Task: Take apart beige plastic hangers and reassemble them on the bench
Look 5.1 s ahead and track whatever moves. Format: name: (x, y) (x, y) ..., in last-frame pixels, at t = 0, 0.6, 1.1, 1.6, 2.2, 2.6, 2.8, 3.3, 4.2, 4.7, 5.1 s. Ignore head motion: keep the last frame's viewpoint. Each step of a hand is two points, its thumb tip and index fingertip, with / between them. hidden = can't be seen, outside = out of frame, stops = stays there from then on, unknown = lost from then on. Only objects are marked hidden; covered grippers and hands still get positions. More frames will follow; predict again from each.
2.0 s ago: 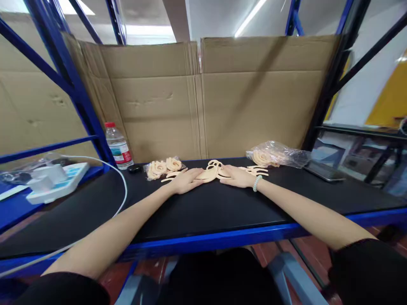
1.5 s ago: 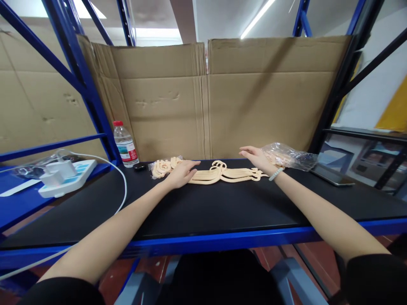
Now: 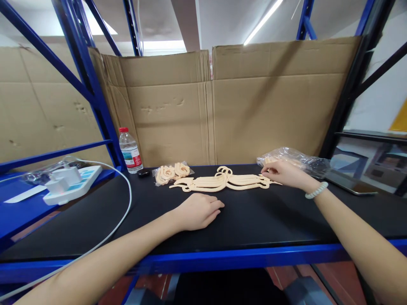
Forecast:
beige folding plastic hanger: (226, 180) (226, 180) (226, 181) (225, 186) (224, 180) (227, 178) (229, 181) (228, 176) (214, 196) (214, 183) (213, 184)
left hand: (218, 212)/(223, 209) (215, 203)/(218, 195) (212, 200)/(216, 189) (211, 200)/(216, 192) (208, 190)/(211, 191) (211, 187)/(215, 187) (212, 189)/(217, 191) (208, 183)/(212, 184) unknown
right hand: (264, 174)/(264, 178) (253, 185)/(251, 187) (249, 191)/(247, 189) (248, 191)/(245, 186) (250, 182)/(250, 184) (248, 173)/(249, 172) (247, 172)/(257, 172) (252, 168)/(255, 163) (238, 189)/(238, 184) (240, 180)/(243, 179) (241, 179)/(245, 179)

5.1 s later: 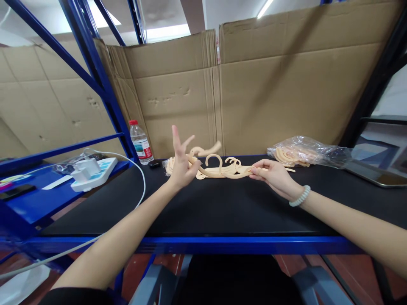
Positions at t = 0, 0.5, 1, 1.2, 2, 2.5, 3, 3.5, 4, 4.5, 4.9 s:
beige folding plastic hanger: (221, 174) (233, 158) (232, 169) (233, 180) (235, 184) (235, 180) (233, 180) (230, 191) (218, 200) stops
left hand: (201, 160)/(180, 127) (214, 172)/(217, 167) (212, 165)/(210, 158) (219, 168)/(216, 161) (230, 175)/(228, 166) (229, 174)/(228, 164) (230, 174)/(229, 168) (233, 173)/(231, 171) (227, 183)/(221, 184) (221, 186)/(217, 182) (209, 203)/(210, 195)
right hand: (250, 169)/(254, 169) (259, 159)/(263, 160) (261, 156)/(262, 158) (255, 160)/(255, 160) (237, 180)/(239, 184) (235, 177)/(237, 181) (233, 179)/(235, 182) (227, 183)/(230, 189) (227, 182)/(232, 193) (231, 188)/(232, 193) (234, 198)/(227, 197)

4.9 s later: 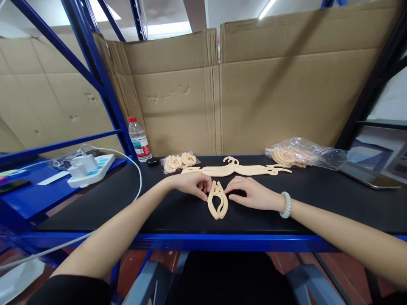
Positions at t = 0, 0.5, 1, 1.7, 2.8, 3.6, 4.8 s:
beige folding plastic hanger: (233, 168) (233, 168) (233, 168) (234, 168) (233, 160) (234, 163) (235, 159)
left hand: (206, 201)/(207, 194) (213, 194)/(213, 190) (207, 182)/(208, 179) (207, 176)/(208, 176) (205, 160)/(203, 158) (208, 162)/(200, 159) (212, 164)/(199, 163)
right hand: (230, 197)/(224, 196) (230, 201)/(226, 196) (249, 178)/(245, 176) (261, 176)/(260, 173) (266, 158)/(263, 159) (259, 157)/(258, 156) (269, 151)/(293, 136)

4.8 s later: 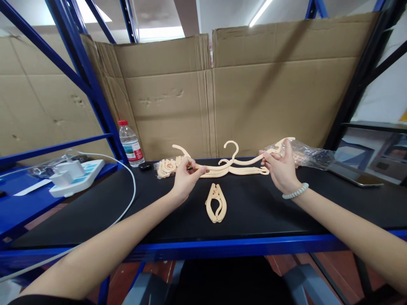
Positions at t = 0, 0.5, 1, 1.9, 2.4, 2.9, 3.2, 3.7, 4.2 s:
beige folding plastic hanger: (230, 162) (229, 162) (227, 166) (227, 166) (231, 171) (227, 174) stops
left hand: (207, 168)/(194, 167) (206, 167)/(193, 166) (199, 165)/(187, 159) (200, 163)/(194, 158) (205, 163)/(199, 161) (216, 163)/(213, 161) (219, 160)/(218, 160) (222, 166)/(219, 168) (224, 167)/(221, 162)
right hand: (263, 154)/(285, 138) (261, 154)/(264, 150) (255, 158)/(256, 155) (258, 156)/(262, 150) (249, 160)/(247, 159) (232, 166)/(230, 167) (230, 163)/(228, 164) (230, 169)/(232, 170) (228, 173)/(226, 173)

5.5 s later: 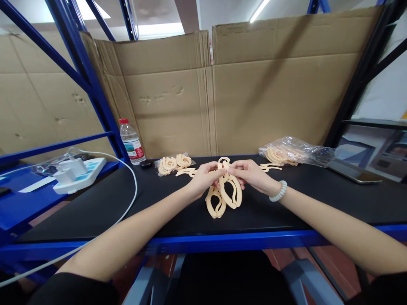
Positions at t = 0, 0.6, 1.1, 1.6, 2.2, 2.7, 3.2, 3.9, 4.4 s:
beige folding plastic hanger: (215, 202) (215, 202) (215, 202) (218, 201) (217, 195) (216, 192) stops
beige folding plastic hanger: (230, 188) (230, 198) (237, 197) (238, 199) (236, 197) (235, 194) stops
left hand: (229, 170)/(225, 173) (234, 178)/(226, 176) (224, 194)/(222, 182) (221, 224)/(220, 199) (219, 215)/(215, 199) (218, 209)/(214, 199) (213, 184)/(206, 183) (203, 176)/(203, 173) (203, 174)/(202, 175)
right hand: (227, 171)/(230, 177) (227, 183)/(229, 184) (232, 187)/(239, 188) (233, 188)/(233, 176) (247, 218)/(227, 192) (244, 213)/(231, 191) (244, 184)/(236, 169) (254, 174)/(252, 170) (254, 173)/(253, 170)

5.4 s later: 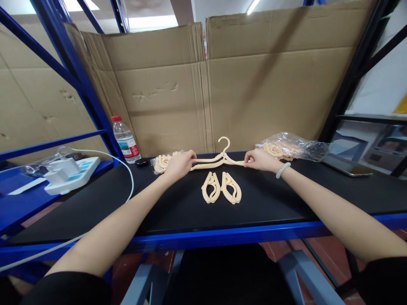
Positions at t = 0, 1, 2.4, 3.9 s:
beige folding plastic hanger: (223, 156) (219, 150) (214, 158) (219, 161)
left hand: (194, 160)/(194, 161) (190, 156)/(194, 157) (190, 148)/(182, 147) (204, 152)/(201, 153)
right hand: (246, 165)/(247, 166) (250, 155)/(247, 157) (237, 151)/(240, 150) (244, 145)/(247, 146)

